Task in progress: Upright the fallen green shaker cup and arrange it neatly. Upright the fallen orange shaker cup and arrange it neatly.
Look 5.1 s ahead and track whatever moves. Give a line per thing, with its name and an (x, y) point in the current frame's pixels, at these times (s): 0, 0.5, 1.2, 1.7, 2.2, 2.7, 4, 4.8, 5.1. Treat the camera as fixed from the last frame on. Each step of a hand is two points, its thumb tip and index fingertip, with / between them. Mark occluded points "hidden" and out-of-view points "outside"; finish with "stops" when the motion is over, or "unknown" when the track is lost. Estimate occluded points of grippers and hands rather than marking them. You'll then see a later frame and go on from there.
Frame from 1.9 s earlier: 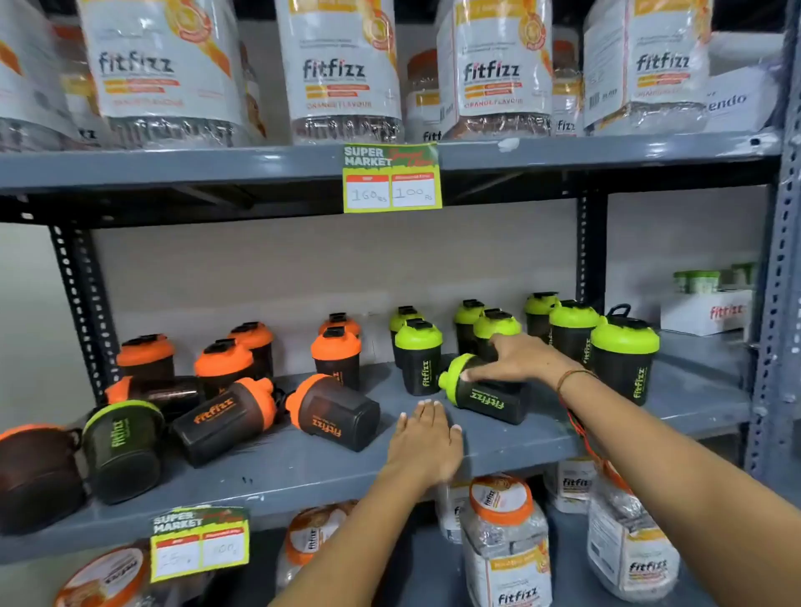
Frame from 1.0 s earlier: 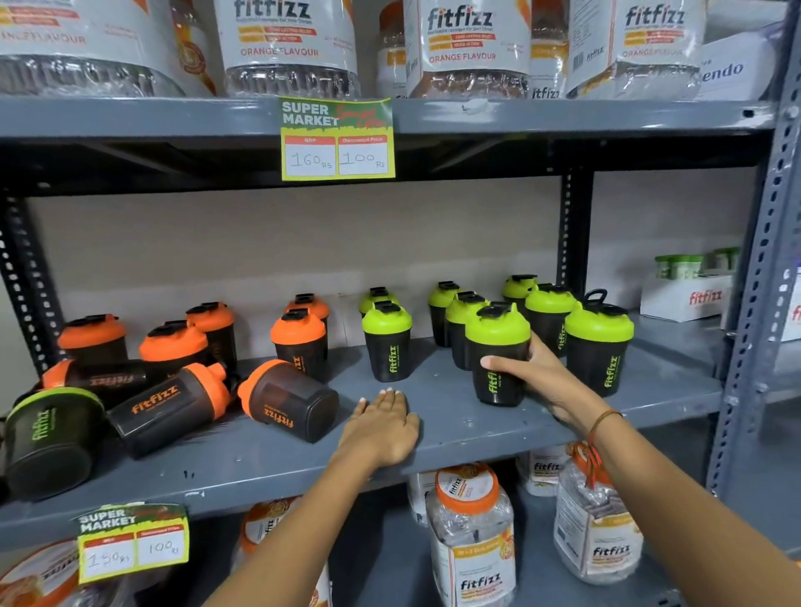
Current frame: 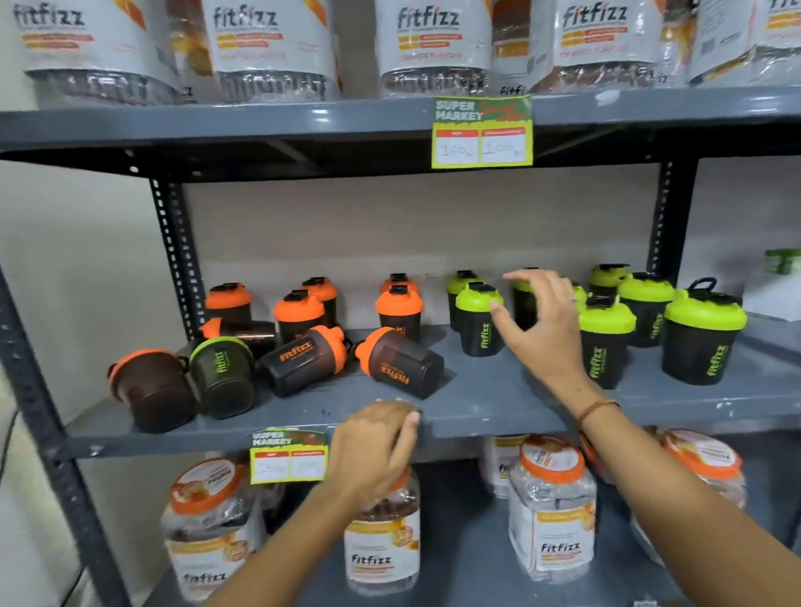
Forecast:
black shaker cup with orange lid: (400, 363) (400, 364) (416, 348) stops
black shaker cup with orange lid and raised loop: (303, 360) (303, 360) (303, 360) (303, 360) (301, 359) (310, 360) (323, 351) (325, 344) (325, 344)
left hand: (413, 416)/(416, 415) (366, 400)/(354, 377) (365, 399)/(355, 376) (363, 399)/(353, 377) (296, 428)/(295, 400) (287, 424)/(286, 403) (235, 435)/(249, 436) (145, 408)/(145, 398) (148, 407)/(149, 390)
right hand: (497, 304)/(507, 283) (366, 363)/(406, 344) (401, 351)/(425, 325) (410, 318)/(453, 296) (313, 355)/(294, 315) (324, 374)/(286, 337) (322, 364)/(273, 340) (184, 357)/(241, 358) (184, 368)/(241, 356)

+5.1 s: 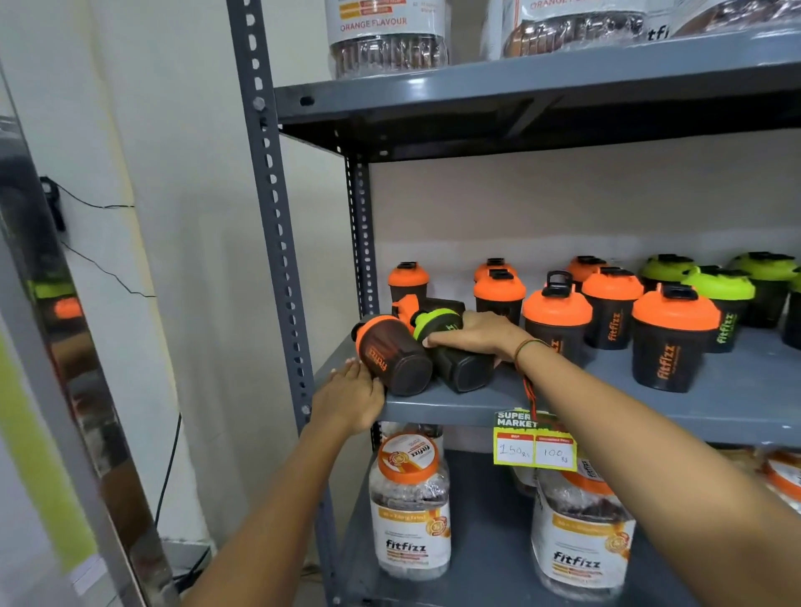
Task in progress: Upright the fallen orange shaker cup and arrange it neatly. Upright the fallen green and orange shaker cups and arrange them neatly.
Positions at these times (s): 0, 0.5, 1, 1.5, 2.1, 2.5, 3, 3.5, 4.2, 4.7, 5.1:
black shaker cup with green lid: (453, 349) (476, 297) (799, 214) (776, 339) (767, 338) stops
black shaker cup with orange lid: (429, 309) (429, 309) (429, 309) (429, 309) (429, 309) (429, 309) (433, 314) (401, 286) (414, 298) (411, 295) (413, 285)
black shaker cup with orange lid: (392, 354) (392, 354) (392, 354) (392, 354) (392, 354) (392, 354) (392, 354) (392, 354) (392, 354) (392, 354) (418, 336)
left hand: (378, 375)/(366, 359) (396, 377)/(383, 363) (392, 376)/(387, 378) (395, 375)/(391, 368) (399, 374)/(392, 363) (398, 373)/(387, 358) stops
right hand: (421, 340)/(453, 333) (450, 294)/(490, 270) (753, 211)/outside (738, 337)/outside (713, 211)/(760, 169) (443, 272)/(432, 240) (424, 319)/(394, 298) (386, 287)/(394, 254) (391, 297)/(426, 269) (387, 283)/(423, 270) (394, 328)/(418, 309)

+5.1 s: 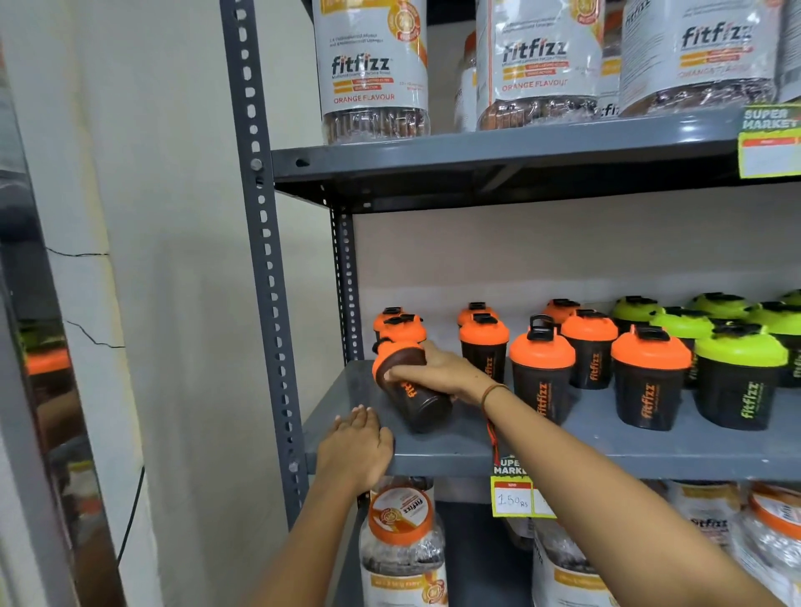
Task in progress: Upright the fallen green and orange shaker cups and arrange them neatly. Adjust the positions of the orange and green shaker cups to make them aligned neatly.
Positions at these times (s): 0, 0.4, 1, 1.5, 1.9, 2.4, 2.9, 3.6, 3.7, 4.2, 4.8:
black shaker cup with orange lid: (411, 384) (412, 385) (408, 388) (408, 388) (408, 388) (408, 388) (408, 388) (392, 390) stops
left hand: (385, 423)/(370, 404) (384, 423)/(371, 403) (382, 422)/(372, 404) (375, 412)/(365, 394) (375, 413)/(366, 393) (375, 413)/(365, 395) (373, 413)/(365, 396) (362, 435)/(354, 416) (356, 436)/(355, 424) (562, 443)/(517, 384) (571, 408)/(531, 382)
right hand: (385, 376)/(407, 355) (406, 393)/(415, 351) (422, 332)/(430, 309) (391, 305)/(406, 295) (387, 333)/(391, 315) (390, 336)/(379, 318) (427, 296)/(427, 292) (391, 429)/(397, 378) (391, 429)/(400, 374) (610, 356)/(643, 318) (617, 406)/(651, 382)

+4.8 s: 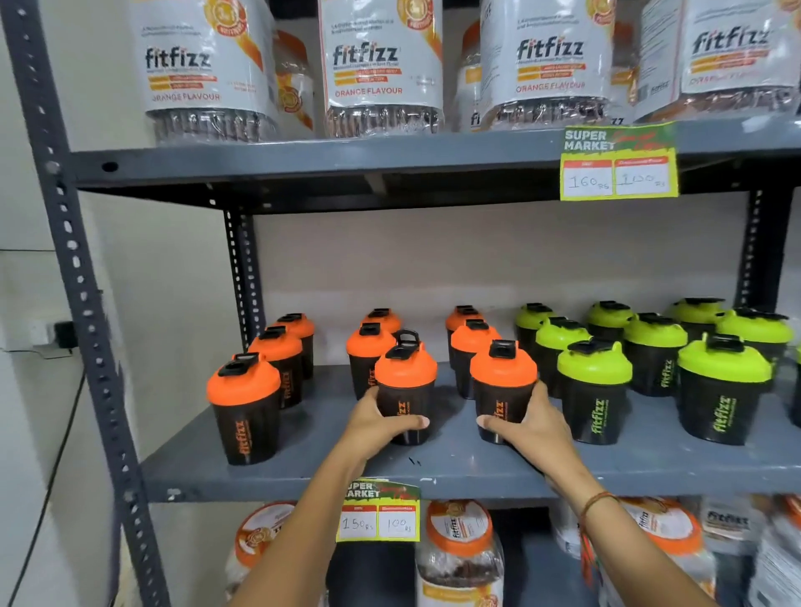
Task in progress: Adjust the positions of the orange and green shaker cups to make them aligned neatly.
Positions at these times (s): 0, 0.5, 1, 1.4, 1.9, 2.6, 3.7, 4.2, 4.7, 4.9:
black shaker cup with green lid: (722, 389) (722, 389) (722, 389) (722, 389) (722, 389) (735, 392) (755, 393) (783, 397) stops
black shaker cup with orange lid and raised loop: (405, 392) (366, 404) stops
black shaker cup with green lid: (593, 390) (593, 390) (593, 390) (593, 390) (593, 390) (610, 394) (625, 397) stops
left hand: (428, 426)/(401, 397) (396, 432)/(356, 412) (396, 432)/(355, 411) (398, 417)/(327, 389) (647, 444)/(548, 378) (679, 421)/(599, 405) (653, 455)/(592, 420) (590, 440)/(563, 412) (604, 443)/(568, 407) (596, 461)/(573, 456)
right hand: (478, 422)/(518, 396) (478, 435)/(505, 389) (482, 436)/(506, 384) (523, 435)/(550, 389) (709, 409)/(794, 374) (733, 428)/(730, 386) (783, 397)/(752, 350) (651, 274)/(641, 265) (573, 347)/(550, 316) (569, 350)/(551, 315)

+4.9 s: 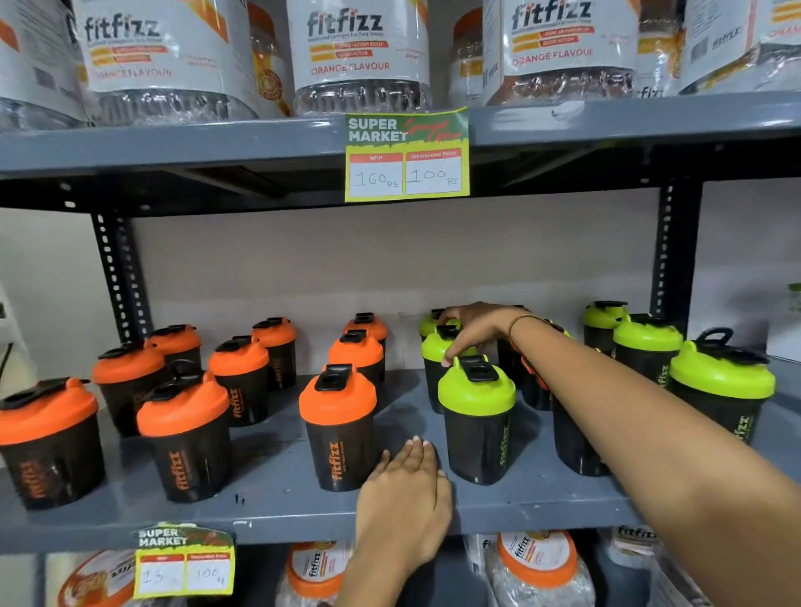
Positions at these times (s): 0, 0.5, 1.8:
black shaker cup with green lid: (578, 434) (578, 434) (606, 408)
left hand: (445, 491)/(436, 482) (441, 469)/(431, 426) (651, 449)/(568, 412)
right hand: (445, 363)/(439, 324) (458, 317)/(466, 274) (707, 440)/(736, 395)

